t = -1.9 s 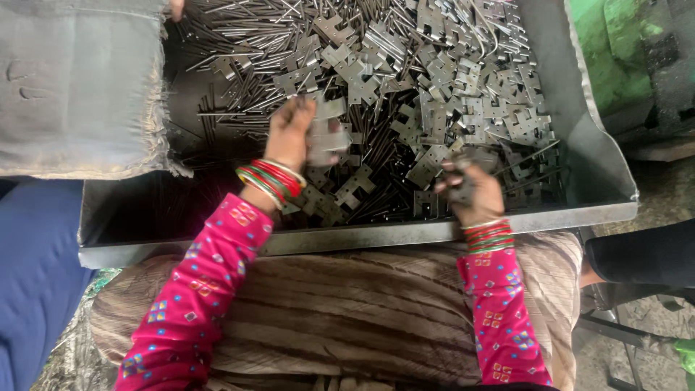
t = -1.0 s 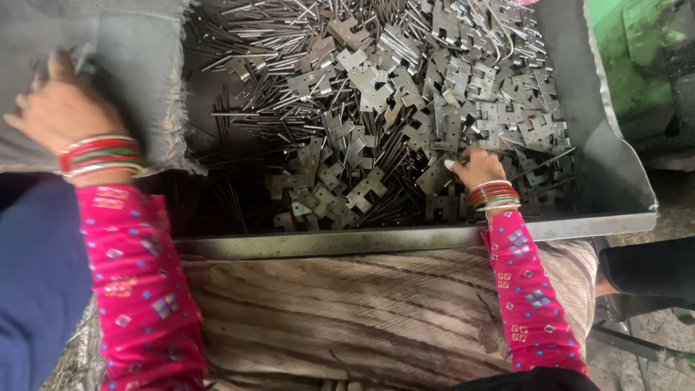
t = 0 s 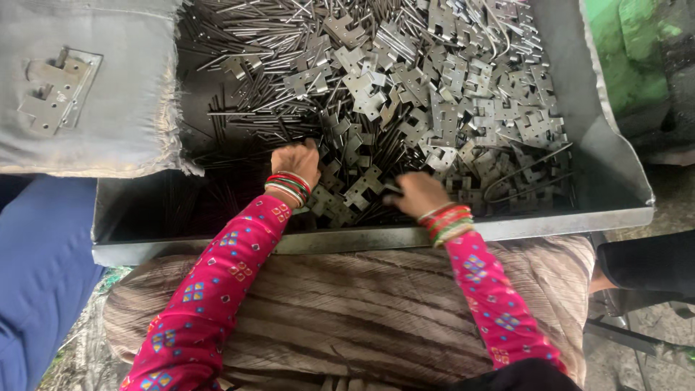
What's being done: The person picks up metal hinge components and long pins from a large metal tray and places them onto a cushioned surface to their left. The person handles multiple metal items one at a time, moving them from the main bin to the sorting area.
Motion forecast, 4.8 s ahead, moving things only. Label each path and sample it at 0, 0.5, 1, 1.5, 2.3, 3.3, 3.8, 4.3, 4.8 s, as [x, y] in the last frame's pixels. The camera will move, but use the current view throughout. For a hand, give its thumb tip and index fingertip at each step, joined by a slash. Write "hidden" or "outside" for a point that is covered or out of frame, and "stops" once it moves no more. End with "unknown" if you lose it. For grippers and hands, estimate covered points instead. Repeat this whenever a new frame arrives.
steel hinge leaf: [395, 191] [446, 172] [432, 174] [436, 172] [380, 173] [65, 52] hidden hidden hidden
steel hinge leaf: hidden hidden hidden [305, 159] [371, 156] [65, 52] hidden hidden hidden
steel hinge leaf: hidden hidden hidden hidden hidden [496, 164] [389, 197] [466, 174] [366, 147]
steel hinge leaf: hidden hidden hidden hidden hidden [368, 179] [377, 153] [284, 101] [362, 144]
left hand: [317, 170]/[307, 153] [292, 137]/[279, 135] [325, 126]/[313, 123] [316, 169]/[290, 163] [364, 175]/[357, 159] [364, 199]/[362, 199] [361, 142]/[377, 148] [285, 92]/[290, 91] [354, 161]/[353, 136]
right hand: [391, 199]/[409, 191] [430, 178]/[428, 170] [422, 182]/[413, 179] [419, 180]/[413, 180] [392, 172]/[381, 159] [510, 151]/[484, 147] [390, 213]/[404, 205] [468, 154]/[458, 153] [395, 169]/[384, 162]

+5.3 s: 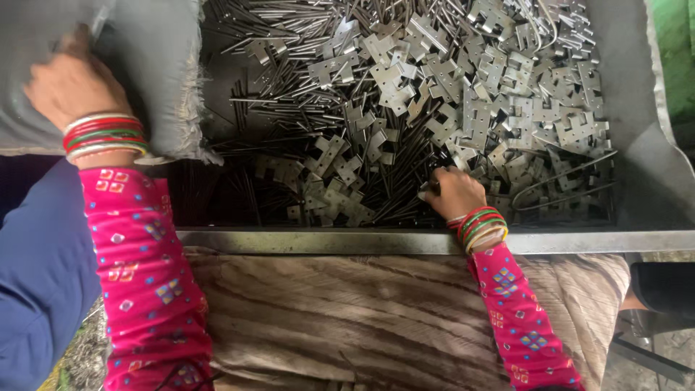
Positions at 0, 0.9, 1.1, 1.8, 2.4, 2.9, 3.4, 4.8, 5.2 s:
steel hinge leaf: hidden [355, 137] [346, 129] [392, 161] [236, 113] [79, 65] [79, 65] hidden hidden
steel hinge leaf: hidden [386, 175] [375, 177] [419, 183] [267, 127] [88, 60] [88, 60] hidden hidden
steel hinge leaf: hidden hidden hidden hidden hidden [463, 157] [578, 145] [388, 169] [326, 86]
steel hinge leaf: hidden hidden hidden hidden hidden hidden [339, 166] [383, 171] [326, 86]
left hand: [84, 56]/[68, 8] [347, 135]/[339, 124] [332, 110]/[327, 104] [395, 165]/[394, 151] [261, 103]/[262, 83] [226, 82]/[203, 66] [350, 192]/[351, 186] [393, 175]/[380, 146] [310, 112]/[310, 82]
right hand: [422, 196]/[436, 183] [382, 183]/[400, 178] [383, 195]/[395, 185] [433, 158]/[418, 157] [455, 211]/[450, 189] [475, 165]/[486, 164] [553, 165]/[573, 147] [408, 158]/[392, 156] [460, 134]/[485, 133]

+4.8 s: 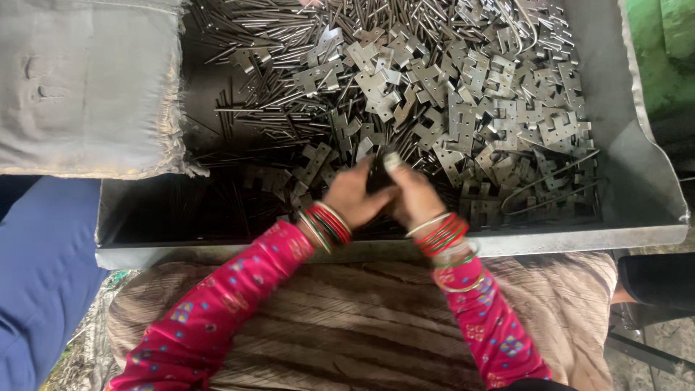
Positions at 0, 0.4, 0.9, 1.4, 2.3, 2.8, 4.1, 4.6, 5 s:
steel hinge leaf: [380, 172] [317, 92] [65, 64] [61, 86] hidden hidden hidden hidden hidden
steel hinge leaf: [375, 174] [316, 92] [63, 64] [54, 88] hidden hidden hidden hidden hidden
steel hinge leaf: hidden hidden hidden [561, 116] [425, 175] [474, 172] [83, 80] stops
steel hinge leaf: hidden hidden hidden hidden [386, 156] [386, 151] [74, 82] stops
steel hinge leaf: hidden hidden hidden hidden hidden hidden [511, 137] [421, 162] [446, 151]
steel hinge leaf: hidden hidden hidden hidden hidden hidden [318, 154] [334, 144] [329, 131]
left hand: [385, 178]/[372, 150] [301, 118]/[301, 89] [78, 73]/[54, 58] [374, 141]/[375, 134] [381, 173]/[387, 162] [388, 161]/[387, 147] [324, 158]/[298, 158] [326, 154]/[315, 151] [317, 128]/[325, 129]
right hand: [399, 160]/[383, 159] [449, 136]/[473, 135] [465, 134]/[478, 137] [564, 146]/[560, 125] [434, 183]/[428, 170] [473, 154]/[457, 152] [551, 141]/[544, 135] [421, 165]/[421, 157] [427, 164]/[434, 155]

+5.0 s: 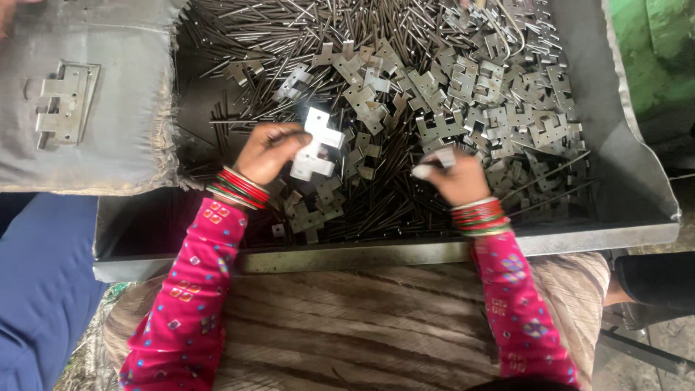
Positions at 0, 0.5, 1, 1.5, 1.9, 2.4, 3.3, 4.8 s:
steel hinge leaf: [439, 160] [406, 183] [86, 85] [55, 112] [55, 112] [55, 112] [55, 112] hidden
steel hinge leaf: [317, 144] [376, 169] [88, 85] [51, 114] [51, 114] [51, 114] [51, 114] hidden
steel hinge leaf: hidden hidden [443, 131] [431, 145] [521, 140] [397, 187] [433, 156] hidden
steel hinge leaf: hidden hidden hidden hidden hidden [339, 169] [306, 145] hidden
left hand: [307, 141]/[315, 141] [380, 184]/[377, 162] [89, 97]/[71, 78] [191, 103]/[189, 100] [348, 208]/[333, 190] [328, 149]/[341, 161] [300, 125]/[310, 123] outside
right hand: [422, 173]/[428, 163] [416, 161]/[402, 164] [429, 156]/[450, 149] [443, 140]/[440, 148] [523, 155]/[518, 133] [406, 200]/[410, 189] [417, 161]/[412, 159] [447, 145]/[445, 128]

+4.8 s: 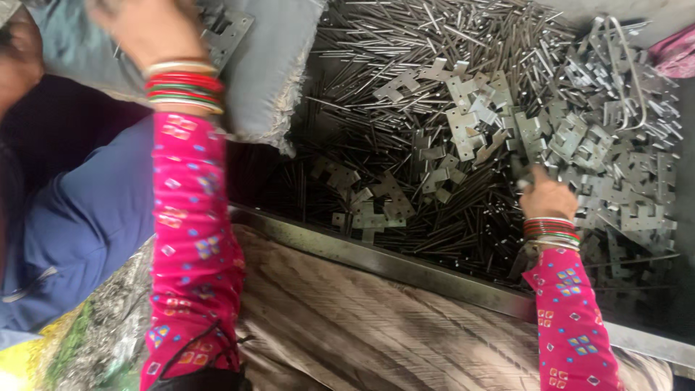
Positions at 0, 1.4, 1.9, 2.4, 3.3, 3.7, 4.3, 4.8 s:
steel hinge leaf: hidden [442, 158] [467, 161] [343, 16] [222, 45] stops
steel hinge leaf: [526, 176] [451, 209] [511, 218] [344, 16] [227, 46] stops
steel hinge leaf: hidden hidden hidden hidden [636, 226] [518, 203] [618, 202] [444, 200]
steel hinge leaf: hidden hidden hidden hidden hidden hidden [437, 140] [441, 199]
left hand: outside [405, 138]/[422, 117] [454, 184]/[456, 163] [328, 76]/[306, 45] [395, 214]/[394, 211] [398, 212]/[397, 212] [443, 136]/[447, 132] [459, 219]/[448, 183]
right hand: [529, 188]/[533, 171] [466, 218]/[457, 208] [511, 202]/[502, 191] [527, 230]/[560, 216] [654, 237]/[658, 230] [503, 205]/[504, 205] [576, 201]/[577, 197] [460, 204]/[457, 214]

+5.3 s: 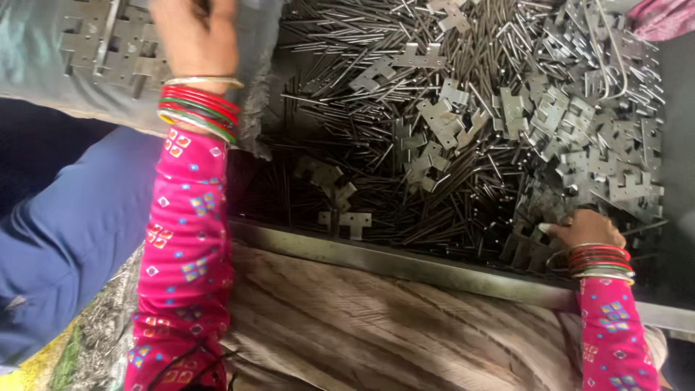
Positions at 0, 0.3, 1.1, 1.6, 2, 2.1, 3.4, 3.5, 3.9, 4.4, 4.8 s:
steel hinge leaf: hidden hidden [548, 191] [456, 168] [570, 189] [517, 204] [160, 37] [160, 37] [160, 37] [160, 37] hidden
steel hinge leaf: hidden hidden hidden [405, 151] [380, 98] [392, 131] [156, 39] [156, 39] [156, 39] [156, 39] hidden
steel hinge leaf: hidden hidden hidden hidden hidden hidden hidden hidden [592, 180] [500, 146] [557, 188]
steel hinge leaf: hidden hidden hidden hidden hidden hidden hidden hidden hidden [413, 180] [393, 135]
left hand: outside [258, 32]/[247, 22] [355, 170]/[351, 168] [387, 157]/[389, 139] [387, 90]/[394, 90] [398, 112]/[402, 117] [373, 205]/[376, 201] [372, 207]/[372, 204] [363, 204]/[364, 201] [413, 174]/[408, 167] [393, 97]/[403, 111]
right hand: [544, 229]/[570, 225] [548, 224]/[569, 222] [552, 171]/[541, 168] [445, 180]/[454, 171] [584, 168]/[562, 167] [521, 175]/[501, 173] [551, 197]/[561, 187] [548, 198]/[560, 189] [604, 166]/[593, 162] [490, 155]/[504, 149] [577, 155]/[569, 155]

